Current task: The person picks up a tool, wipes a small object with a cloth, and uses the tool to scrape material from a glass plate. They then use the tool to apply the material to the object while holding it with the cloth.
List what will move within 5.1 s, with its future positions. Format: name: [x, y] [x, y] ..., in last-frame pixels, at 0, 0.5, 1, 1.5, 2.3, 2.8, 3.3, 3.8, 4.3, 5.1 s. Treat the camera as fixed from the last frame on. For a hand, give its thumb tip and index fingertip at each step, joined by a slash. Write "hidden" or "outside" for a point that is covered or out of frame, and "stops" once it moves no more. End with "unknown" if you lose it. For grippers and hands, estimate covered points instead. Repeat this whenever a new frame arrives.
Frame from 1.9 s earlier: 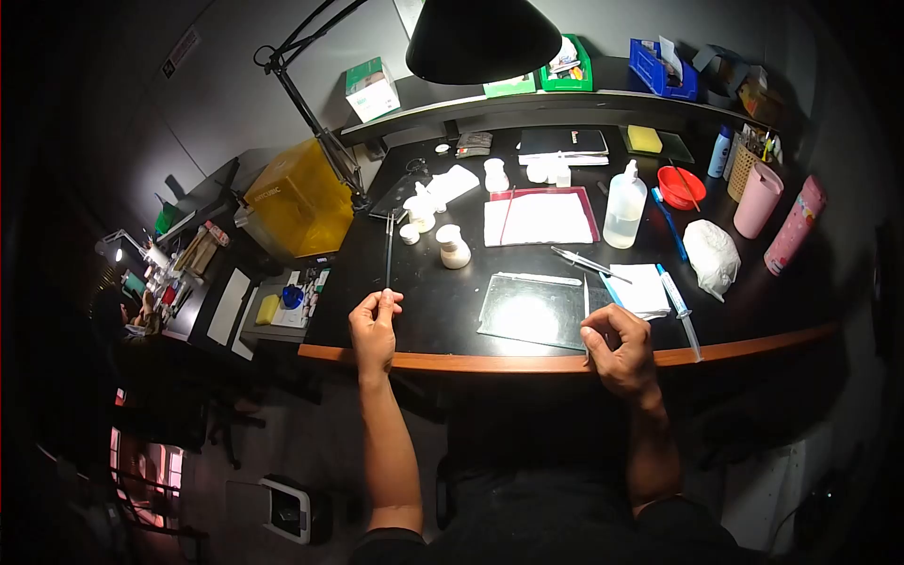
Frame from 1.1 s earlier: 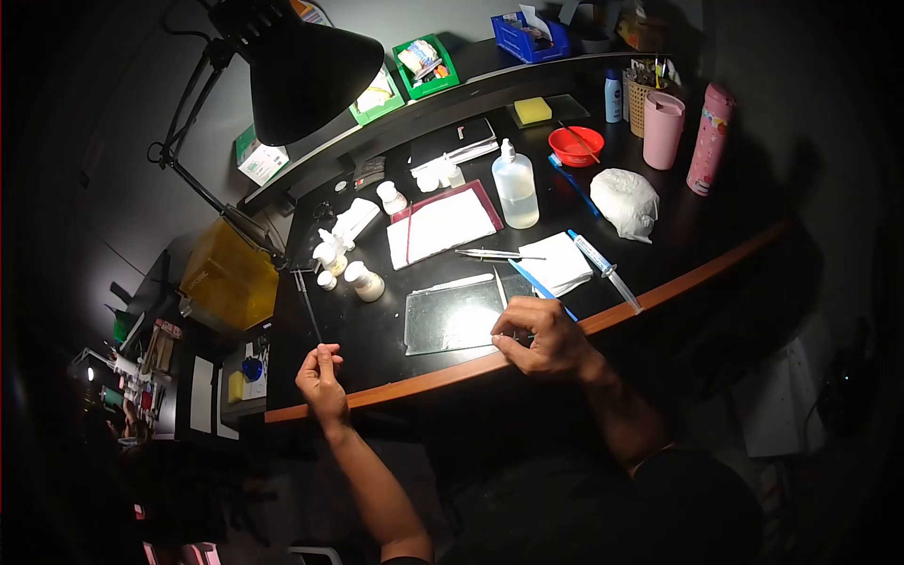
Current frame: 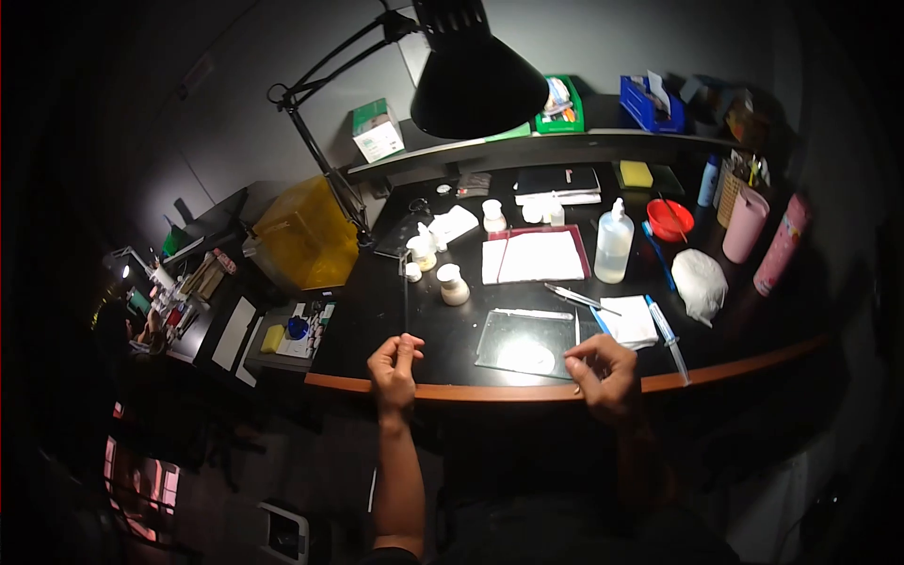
pair of thin black brushes: [405, 308] [521, 333] [629, 335] [613, 349] [623, 344] [569, 359] [427, 371] [430, 378] [442, 361] [428, 366]
folded white tissue: [453, 225] [453, 225] [453, 225] [453, 225] [430, 280] [409, 331] [401, 340] stops
left hand: [406, 334]/[421, 345] [519, 380]/[516, 393] [452, 369]/[463, 382] [433, 248]/[425, 252] [430, 171]/[427, 164] [399, 357]/[403, 337] [396, 350]/[398, 328] stops
right hand: [572, 365]/[571, 361] [518, 362]/[506, 343] [615, 336]/[607, 318] [596, 348]/[600, 336] [603, 341]/[607, 329] [555, 361]/[557, 348] [421, 369]/[414, 358] [423, 374]/[422, 367] [431, 353]/[433, 354] [422, 367]/[417, 358]

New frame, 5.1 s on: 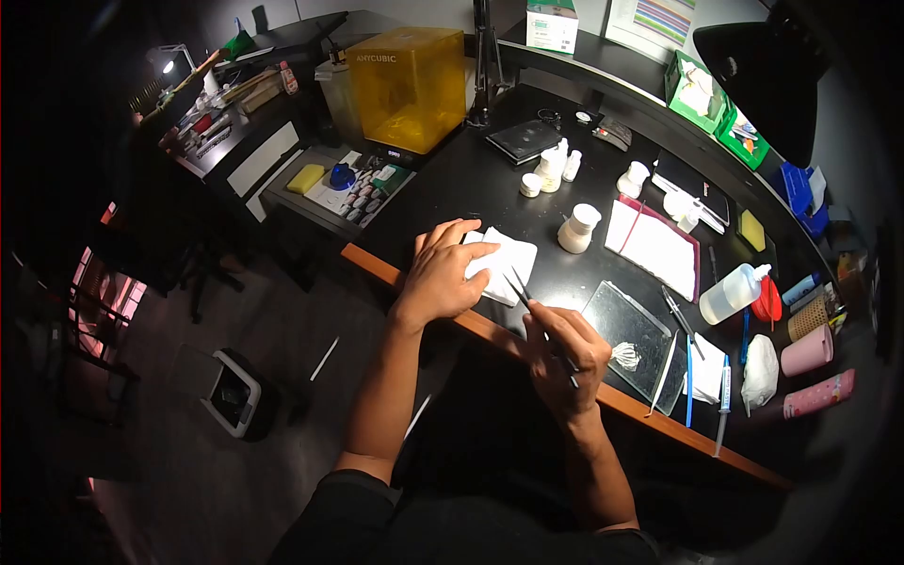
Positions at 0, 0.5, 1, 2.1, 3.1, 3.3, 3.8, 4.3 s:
pair of thin black brushes: [542, 323] [530, 335] [537, 337] [603, 326] [528, 389] [532, 418] [563, 308] [548, 300]
folded white tissue: [500, 266] [499, 267] [500, 267] [503, 268] [495, 289] [495, 289] [496, 277] [497, 269]
left hand: [484, 272]/[493, 245] [483, 272]/[493, 246] [483, 270]/[492, 245] [483, 262]/[493, 236] [515, 369]/[525, 371] [531, 399]/[536, 401] [469, 260]/[473, 252] [476, 269]/[478, 253]
right hand: [531, 319]/[535, 307] [524, 334]/[518, 320] [522, 329]/[525, 318] [593, 311]/[590, 312] [547, 466]/[564, 405] [571, 476]/[557, 429] [568, 316]/[577, 320] [550, 307]/[561, 311]

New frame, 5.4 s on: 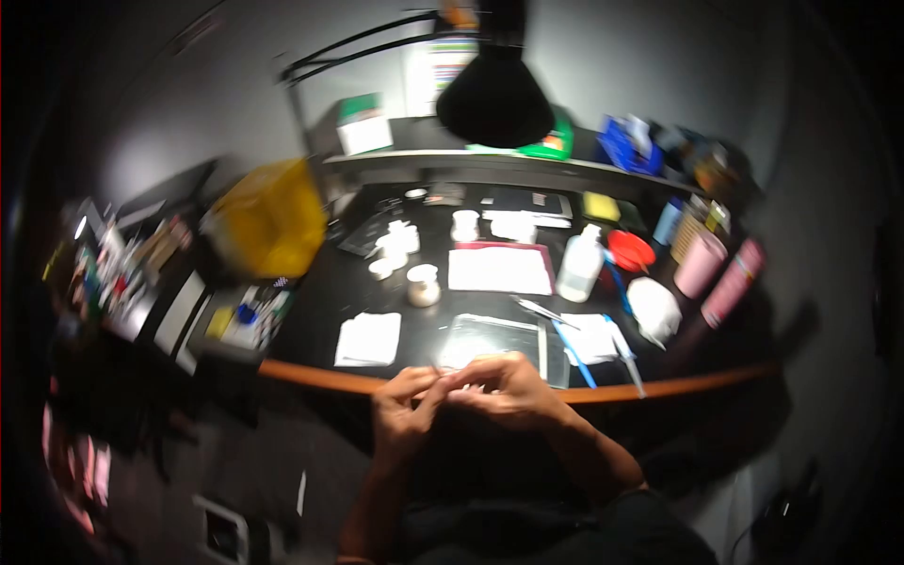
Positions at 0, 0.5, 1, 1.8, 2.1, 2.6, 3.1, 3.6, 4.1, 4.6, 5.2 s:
pair of thin black brushes: [466, 384] [623, 306] [718, 191] [709, 209] [712, 209] [718, 193] [715, 195] [715, 206] [707, 210] [705, 208] hidden
left hand: [446, 383]/[449, 377] [458, 364]/[453, 337] [404, 343]/[404, 333] [425, 327]/[419, 320] [424, 328]/[415, 321] [431, 324]/[424, 317] [433, 324]/[426, 313] [430, 325]/[425, 316] [433, 324]/[428, 316] [433, 324]/[427, 316] [424, 345]/[400, 315]
right hand: [455, 397]/[450, 387] [629, 312]/[627, 307] [718, 176]/[725, 179] [709, 210]/[716, 207] [709, 211]/[717, 208] [718, 182]/[723, 187] [716, 185]/[722, 188] [718, 195]/[723, 199] [709, 208]/[715, 209] [712, 192]/[718, 193] [728, 188]/[727, 183]

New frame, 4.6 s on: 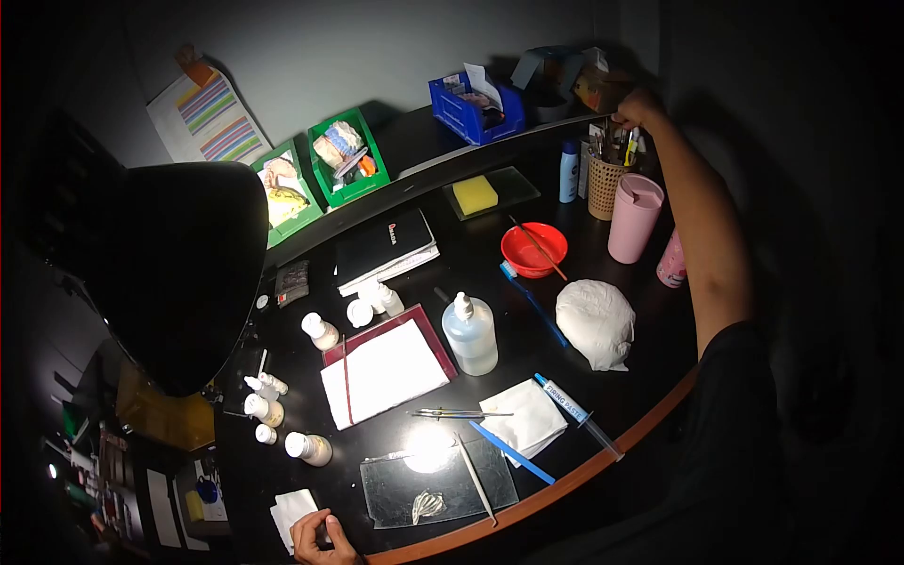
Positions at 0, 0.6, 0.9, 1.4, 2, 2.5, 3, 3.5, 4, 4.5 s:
left hand: [333, 515]/[323, 511] [345, 520]/[304, 501] [347, 522]/[302, 502] [348, 519]/[304, 499] [370, 521]/[306, 502] [382, 530]/[308, 502] [359, 519]/[299, 500] [331, 473]/[294, 435] [304, 480]/[235, 446] [252, 513]/[223, 496]
right hand: [609, 113]/[617, 112] [671, 141]/[662, 126] [644, 331]/[639, 321] [644, 339]/[640, 336] stops

